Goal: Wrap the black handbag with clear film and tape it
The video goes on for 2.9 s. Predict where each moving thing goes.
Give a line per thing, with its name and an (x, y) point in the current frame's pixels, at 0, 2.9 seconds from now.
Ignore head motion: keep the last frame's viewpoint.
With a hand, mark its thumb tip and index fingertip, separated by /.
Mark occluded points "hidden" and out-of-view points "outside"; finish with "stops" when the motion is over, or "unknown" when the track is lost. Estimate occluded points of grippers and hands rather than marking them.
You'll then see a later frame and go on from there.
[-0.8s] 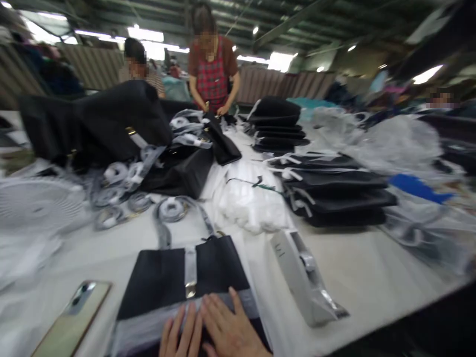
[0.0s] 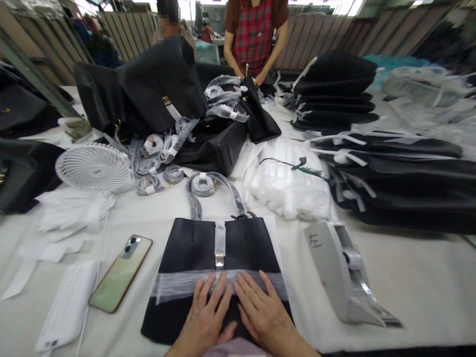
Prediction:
left hand: (228, 311)/(231, 286) (240, 323)/(243, 290)

